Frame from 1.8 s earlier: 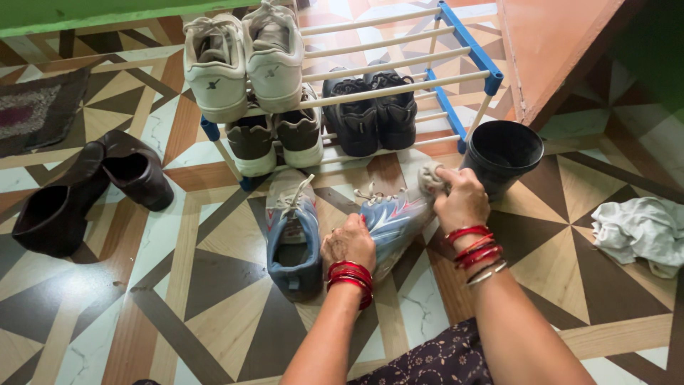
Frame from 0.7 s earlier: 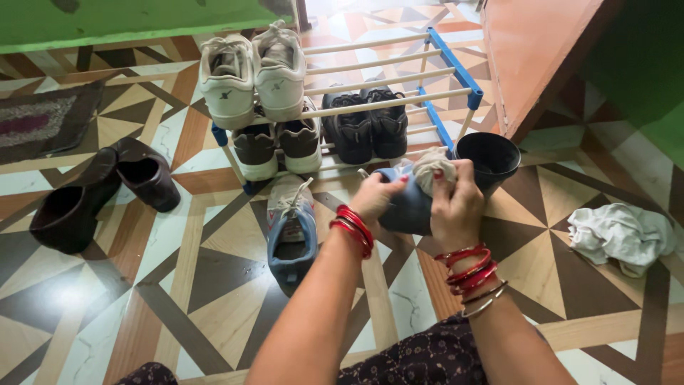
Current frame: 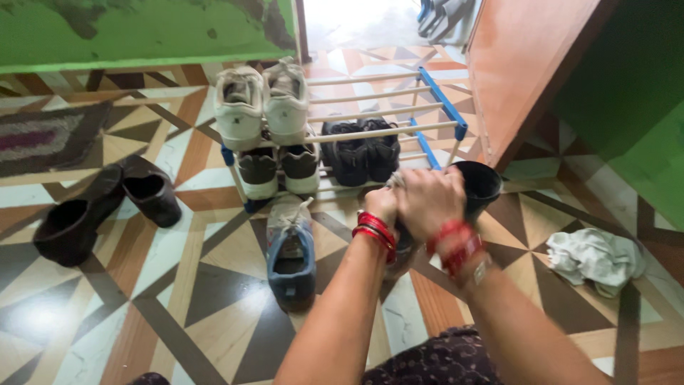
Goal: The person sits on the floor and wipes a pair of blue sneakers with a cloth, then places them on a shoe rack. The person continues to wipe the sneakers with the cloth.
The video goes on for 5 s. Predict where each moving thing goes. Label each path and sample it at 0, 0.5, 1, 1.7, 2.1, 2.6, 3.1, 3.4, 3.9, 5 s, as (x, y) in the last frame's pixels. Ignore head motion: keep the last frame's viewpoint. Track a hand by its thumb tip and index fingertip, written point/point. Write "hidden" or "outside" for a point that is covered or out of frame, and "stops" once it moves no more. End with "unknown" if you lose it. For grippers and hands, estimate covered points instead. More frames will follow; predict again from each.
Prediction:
blue and grey sneaker: (402, 237) (386, 228) (389, 240) (382, 245) (387, 238) (387, 227) (380, 226) (379, 224) (391, 224) (379, 227)
small beige wiping cloth: (398, 181) (401, 192) (392, 189) (386, 187) (379, 171) (394, 169) (389, 173) (389, 177) (378, 176) (396, 203)
left hand: (394, 187)/(401, 189) (376, 184)/(380, 182) (377, 188)/(383, 185) (365, 191)/(372, 190) (366, 191)/(376, 189) (364, 186)/(374, 189) (355, 188)/(357, 194) (356, 189)/(359, 192) (368, 190)/(369, 194) (354, 190)/(353, 194)
right hand: (398, 185)/(404, 184) (401, 231)/(397, 199) (395, 227)/(393, 194) (393, 221)/(392, 190) (391, 197)/(374, 175) (389, 173)/(402, 162) (395, 175)/(385, 164) (383, 188)/(382, 169) (380, 169)/(381, 167) (401, 214)/(403, 203)

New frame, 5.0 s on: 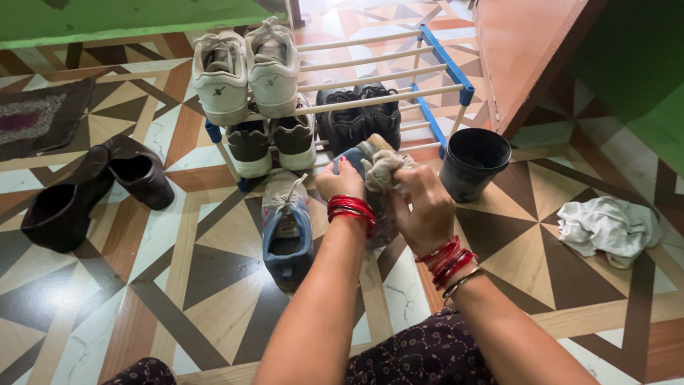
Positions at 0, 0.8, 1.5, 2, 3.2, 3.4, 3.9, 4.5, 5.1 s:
blue and grey sneaker: (372, 195) (380, 198) (377, 175) (376, 174) (358, 198) (356, 175) (344, 179) (350, 182) (354, 186)
small beige wiping cloth: (387, 169) (388, 155) (403, 163) (369, 179) (361, 152) (376, 177) (368, 194) (378, 204) (396, 196)
left hand: (344, 156)/(343, 160) (352, 153)/(352, 158) (345, 146)/(361, 154) (348, 157)/(359, 158) (343, 138)/(340, 160) (333, 138)/(330, 162) (316, 141)/(321, 171) (319, 142)/(321, 168) (321, 139)/(326, 162)
right hand: (393, 181)/(394, 168) (398, 168)/(399, 156) (416, 167)/(423, 158) (391, 181)/(389, 168) (372, 164)/(377, 146) (389, 193)/(387, 175) (376, 193)/(379, 182) (387, 206)/(384, 187) (406, 202)/(406, 190)

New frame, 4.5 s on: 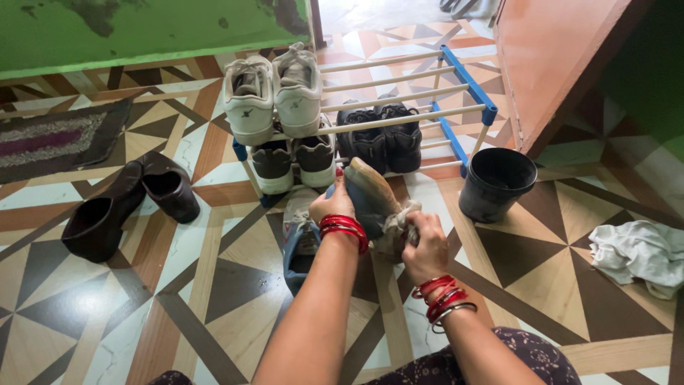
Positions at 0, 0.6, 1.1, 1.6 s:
blue and grey sneaker: (370, 203) (374, 208) (392, 196) (385, 227)
small beige wiping cloth: (399, 227) (416, 219) (473, 178) (444, 178)
left hand: (340, 165)/(341, 190) (341, 162)/(346, 184) (396, 211)/(394, 197) (388, 235)/(363, 214)
right hand: (407, 230)/(404, 210) (427, 225)/(427, 213) (492, 167)/(489, 160) (461, 167)/(461, 155)

